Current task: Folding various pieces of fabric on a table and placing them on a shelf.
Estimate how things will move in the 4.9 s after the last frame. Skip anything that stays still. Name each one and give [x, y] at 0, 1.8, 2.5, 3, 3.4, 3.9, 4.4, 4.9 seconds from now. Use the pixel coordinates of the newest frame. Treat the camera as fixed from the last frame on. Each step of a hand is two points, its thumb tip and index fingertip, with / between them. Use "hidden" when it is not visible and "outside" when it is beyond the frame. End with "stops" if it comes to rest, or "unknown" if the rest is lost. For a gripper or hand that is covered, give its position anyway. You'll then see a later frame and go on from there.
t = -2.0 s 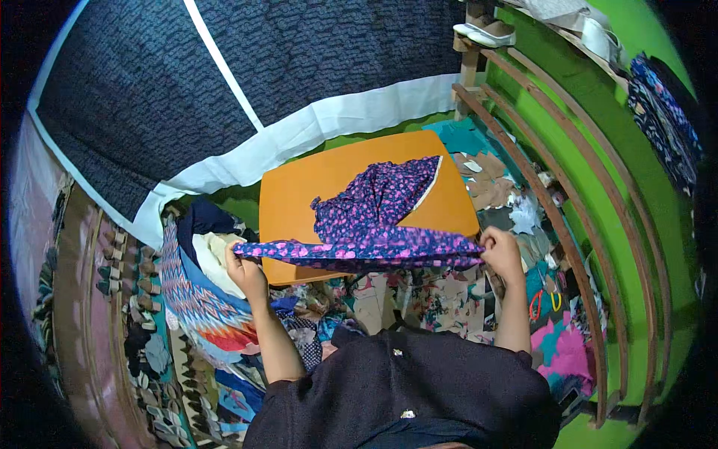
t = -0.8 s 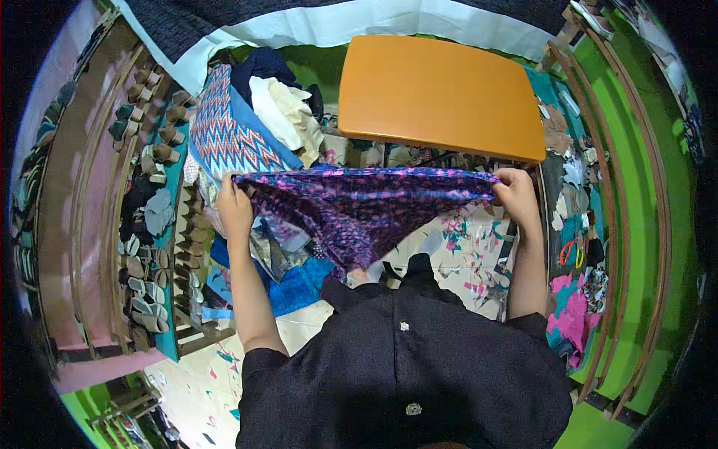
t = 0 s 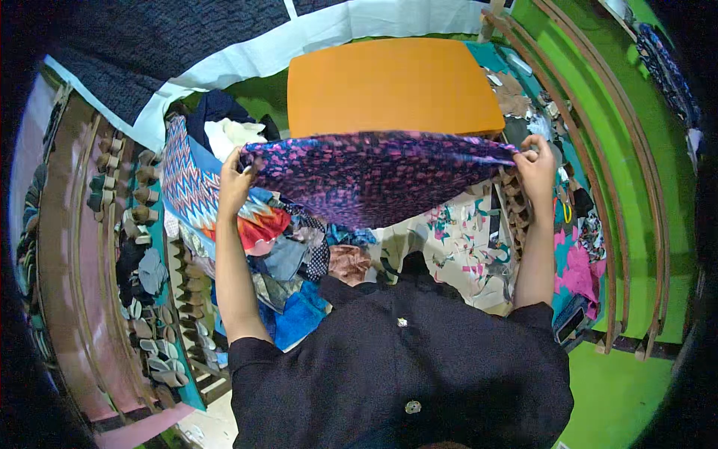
navy fabric with pink floral print: [376, 176] [397, 88] [405, 32] [400, 82] [390, 61] [368, 21] [383, 33] [398, 61]
left hand: [257, 167]/[258, 149] [288, 35]/[293, 41] outside [377, 135]/[375, 121] [370, 89]/[368, 80] [320, 4]/[319, 4] [351, 88]/[353, 84] [337, 51]/[336, 46]
right hand: [513, 159]/[519, 148] [477, 18]/[471, 23] outside [434, 102]/[434, 100] [414, 82]/[414, 77] [436, 4]/[436, 6] [451, 55]/[449, 60] [439, 95]/[439, 97]

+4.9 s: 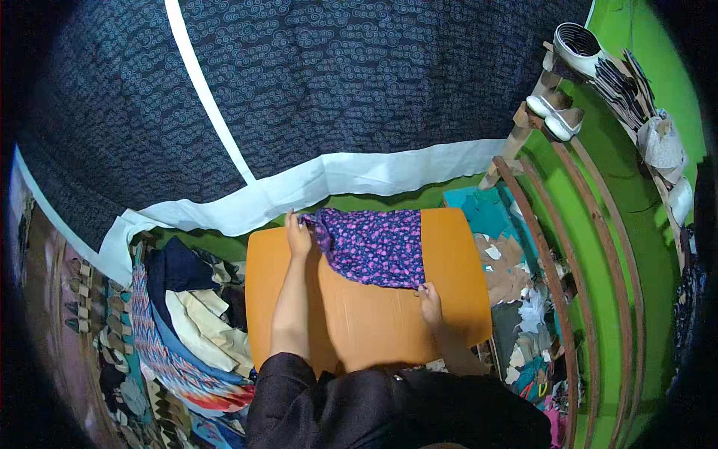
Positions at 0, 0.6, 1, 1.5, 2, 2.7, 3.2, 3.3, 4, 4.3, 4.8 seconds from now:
navy fabric with pink floral print: [374, 246] [362, 273] [376, 304] [358, 280] [372, 249] [352, 247] [366, 327] [366, 336] [368, 376] [362, 354] [357, 294]
left hand: [300, 228]/[299, 220] [248, 319]/[249, 309] [254, 346]/[257, 343] [301, 311]/[302, 301] [307, 221]/[306, 215] [236, 266]/[236, 257] [254, 378]/[257, 366] [249, 391]/[250, 380] [252, 417]/[252, 411] [246, 370]/[245, 361] [257, 237]/[261, 239]
right hand: [420, 288]/[420, 287] [490, 280]/[491, 275] [509, 305]/[503, 299] [428, 307]/[427, 311] [435, 308]/[433, 309] [473, 264]/[469, 263] [485, 344]/[483, 342] [494, 355]/[491, 351] [503, 364]/[497, 363] [485, 334]/[480, 332] [458, 231]/[456, 233]

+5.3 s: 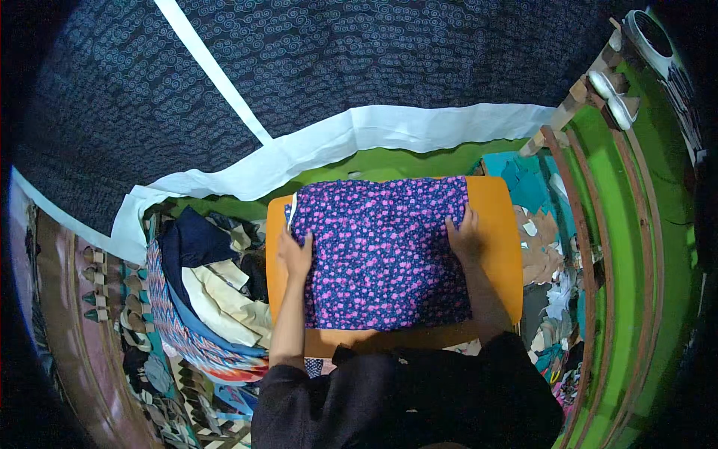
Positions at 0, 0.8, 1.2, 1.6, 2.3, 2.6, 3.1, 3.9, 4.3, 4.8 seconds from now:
navy fabric with pink floral print: [384, 254] [392, 286] [393, 288] [397, 287] [377, 266] [378, 266] [382, 265] [410, 194] [411, 271] [416, 275]
left hand: [308, 236]/[281, 227] [317, 330]/[308, 327] [305, 274]/[294, 271] [314, 234]/[300, 227] [282, 220]/[259, 216] [299, 268]/[275, 265] [302, 267]/[297, 266] [266, 205]/[266, 208] [328, 280]/[326, 279] [333, 270]/[331, 260]
right hand: [449, 220]/[470, 204] [475, 306]/[485, 295] [471, 274]/[484, 263] [466, 238]/[473, 234] [431, 201]/[455, 183] [460, 239]/[480, 225] [456, 250]/[458, 248] [518, 204]/[518, 195] [492, 298]/[490, 287] [487, 292]/[492, 287]

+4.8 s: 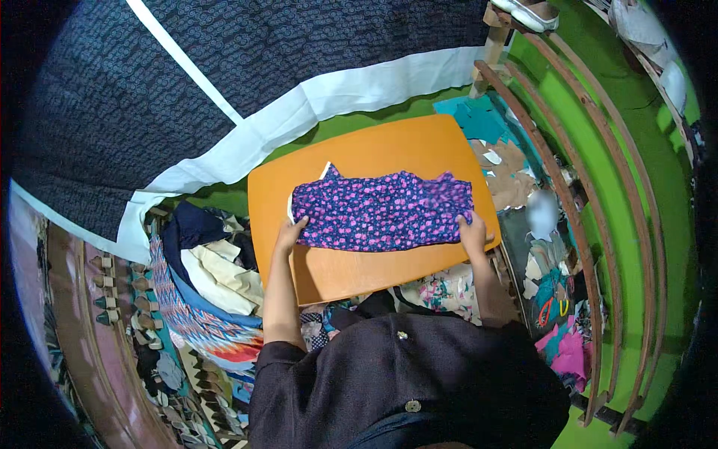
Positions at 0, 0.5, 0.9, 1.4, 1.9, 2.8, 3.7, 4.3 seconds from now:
navy fabric with pink floral print: [383, 212] [379, 222] [378, 220] [377, 220] [386, 220] [360, 220] [353, 221] [350, 222]
left hand: [307, 220]/[306, 214] [296, 224]/[290, 224] [365, 221]/[357, 201] [357, 219]/[345, 200] [416, 236]/[413, 216] [379, 249]/[373, 238] [323, 219]/[348, 216] [333, 227]/[314, 220]
right hand: [458, 220]/[464, 216] [470, 233]/[482, 221] [386, 235]/[385, 216] [456, 211]/[475, 201] [464, 233]/[471, 231] [427, 231]/[429, 221] [357, 240]/[353, 221] [371, 232]/[386, 218]

